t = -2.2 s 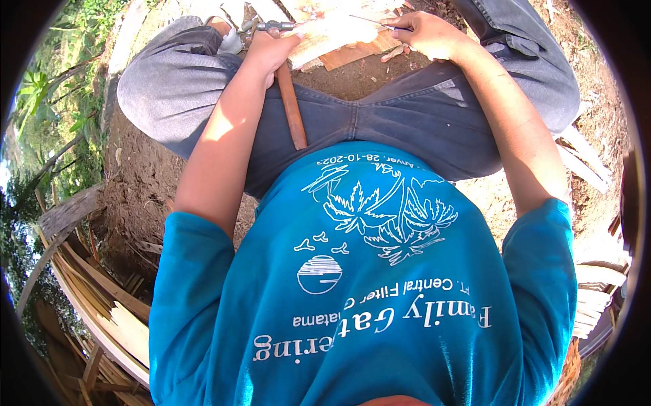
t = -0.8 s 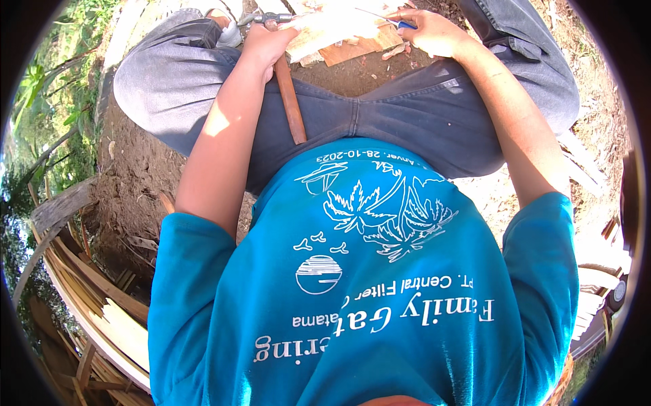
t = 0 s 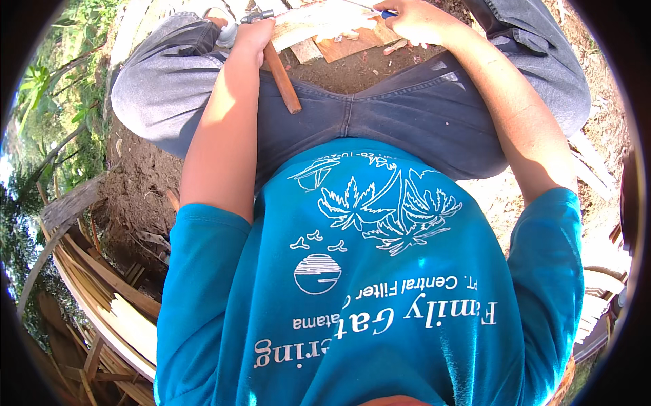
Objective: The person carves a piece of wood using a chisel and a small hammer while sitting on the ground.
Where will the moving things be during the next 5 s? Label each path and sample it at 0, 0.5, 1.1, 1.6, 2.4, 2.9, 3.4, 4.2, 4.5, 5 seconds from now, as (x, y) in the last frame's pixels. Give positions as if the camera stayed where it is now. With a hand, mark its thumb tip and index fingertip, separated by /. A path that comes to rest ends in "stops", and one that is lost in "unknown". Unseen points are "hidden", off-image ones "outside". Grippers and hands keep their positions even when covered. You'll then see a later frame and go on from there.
small hammer with wooden handle: (273, 59) (275, 48) (285, 46) (289, 43) (290, 45) (292, 51) stops
blue-handled chisel: (384, 13) (374, 12) (373, 5) outside (378, 15) outside (377, 13) (365, 5) (359, 14) outside
pale flat piece of wood: (320, 22) (320, 20) (322, 15) (331, 9) (332, 12) (329, 14) (331, 13) (331, 15) (325, 13) (336, 11)
left hand: (274, 18)/(272, 24) (272, 22)/(268, 28) (282, 25)/(288, 27) (288, 23)/(293, 30) (287, 23)/(288, 31) (286, 24)/(288, 33) (285, 22)/(287, 29) (285, 22)/(286, 26) (280, 21)/(285, 25) (286, 21)/(285, 23)
right hand: (390, 22)/(381, 11) (386, 26)/(388, 20) (359, 12)/(370, 3) (373, 4)/outside (370, 7)/(367, 3) outside (369, 6)/(368, 2) (366, 5)/outside outside/(347, 5) outside

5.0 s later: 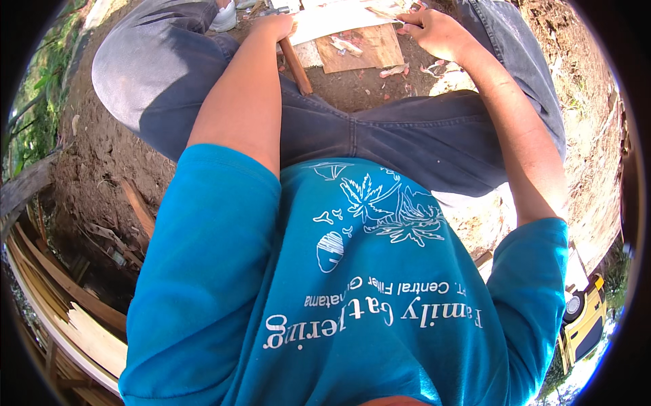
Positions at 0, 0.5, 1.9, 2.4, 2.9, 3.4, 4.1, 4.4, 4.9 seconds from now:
blue-handled chisel: (399, 20) (398, 19) (405, 26) (413, 38) (415, 30) (410, 41) (420, 30) (413, 38) (425, 27)
right hand: (408, 26)/(400, 16) (406, 22)/(402, 18) (409, 29)/(406, 25) (403, 26)/(398, 30) (420, 33)/(418, 29) (401, 26)/(397, 29) (418, 32)/(421, 34) (407, 23)/(402, 28) (430, 28)/(427, 23)

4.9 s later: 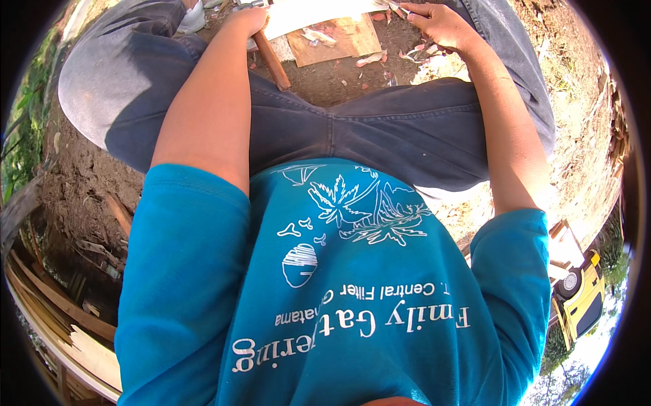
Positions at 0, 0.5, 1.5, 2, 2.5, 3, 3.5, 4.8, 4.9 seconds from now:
blue-handled chisel: (403, 12) (409, 14) (405, 11) (422, 8) (403, 5) (382, 17) (363, 14) stops
pale flat piece of wood: (319, 13) (315, 15) (324, 11) (326, 12) (327, 12) (322, 14) (312, 15) (305, 21) (305, 20)
left hand: (259, 8)/(255, 17) (262, 12)/(262, 21) (264, 9)/(260, 15) (262, 8)/(259, 15) (265, 8)/(259, 12) (266, 10)/(259, 12) (265, 7)/(253, 14) (255, 8)/(242, 18) (258, 7)/(244, 16)
right hand: (408, 13)/(405, 7) (397, 11)/(395, 8) (407, 13)/(402, 5) (416, 3)/outside (402, 8)/(398, 2) (384, 21)/(377, 10) (361, 19)/(357, 10) (363, 22)/(363, 17) (362, 23)/(364, 20)

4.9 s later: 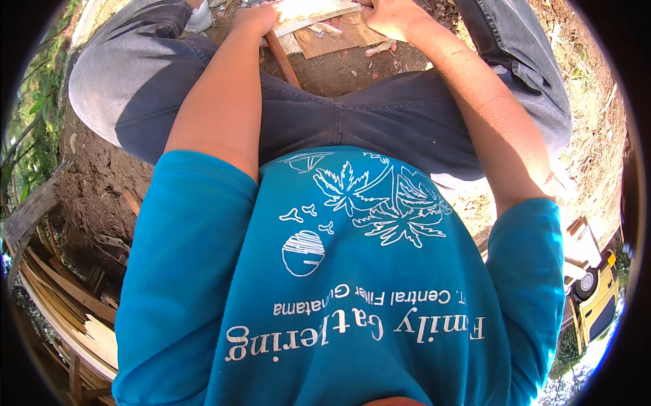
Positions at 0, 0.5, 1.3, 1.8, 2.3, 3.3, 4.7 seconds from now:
small hammer with wooden handle: (274, 43) (268, 30) (274, 34) (277, 33) (277, 38) (282, 37) (290, 41)
blue-handled chisel: (366, 5) (358, 27) (357, 5) (363, 3) outside (347, 1) (338, 11)
right hand: (368, 12)/(371, 8) (346, 8)/(343, 1) (361, 13)/(357, 4) (362, 5)/outside (361, 5)/outside (352, 8)/outside (331, 15)/(336, 5)

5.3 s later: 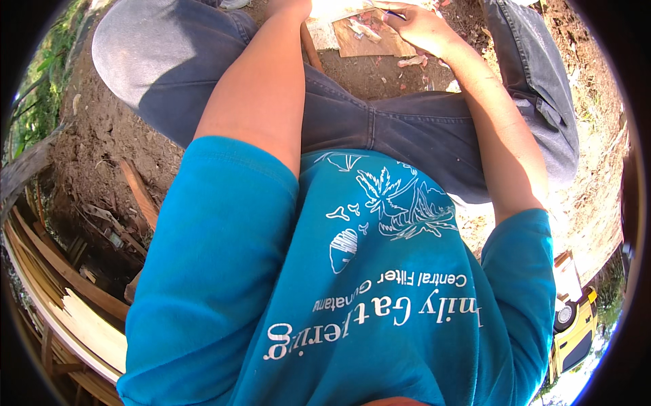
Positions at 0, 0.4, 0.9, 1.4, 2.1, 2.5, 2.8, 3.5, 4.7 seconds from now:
small hammer with wooden handle: (304, 32) (305, 35) (300, 34) (300, 21) (301, 1) outside outside outside hidden
blue-handled chisel: (389, 12) (387, 12) (382, 28) (392, 16) (376, 0) (382, 20) (385, 3) outside (410, 11)
pale flat piece of wood: (340, 8) (340, 7) (334, 3) (350, 3) outside outside outside outside outside
left hand: outside/(288, 0) (299, 3)/outside outside outside outside outside outside outside outside
right hand: (386, 17)/(379, 5) (381, 13)/(379, 6) (368, 8)/(372, 33) (388, 21)/(395, 18) (364, 7)/(376, 9) (372, 2)/(374, 15) (384, 7)/(387, 0) (391, 2)/outside (412, 17)/(407, 3)

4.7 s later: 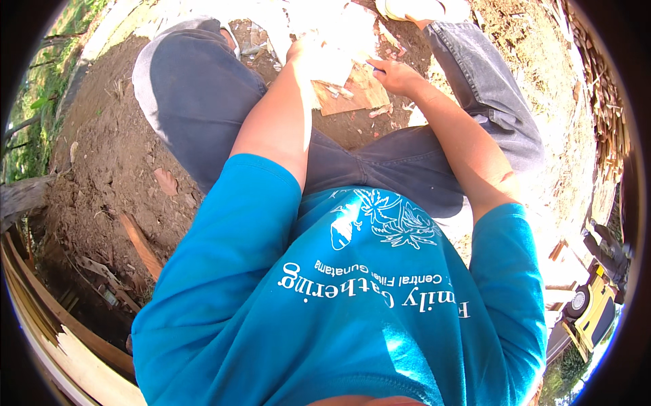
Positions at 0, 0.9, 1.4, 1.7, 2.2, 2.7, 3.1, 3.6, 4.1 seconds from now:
blue-handled chisel: (370, 65) (373, 65) (366, 63) (350, 56) (356, 73) (358, 56) (353, 57) (361, 70) (349, 76)
pale flat piece of wood: (336, 53) (311, 43) (310, 46) (310, 52) (315, 53) stops
left hand: (315, 35)/(319, 36) (294, 20)/(291, 25) (297, 3)/(295, 5) (291, 20)/(279, 16) (290, 64)/(272, 55) (290, 55)/(276, 53) (296, 63)/(280, 55) (290, 63)/(273, 57) (290, 59)/(277, 54)
right hand: (373, 70)/(367, 58) (379, 70)/(376, 65) (374, 69)/(368, 61) (360, 63)/(350, 53) (351, 66)/(344, 59) (361, 63)/(360, 55) (357, 64)/(355, 54) (352, 61)/(348, 58) (342, 65)/(340, 61)

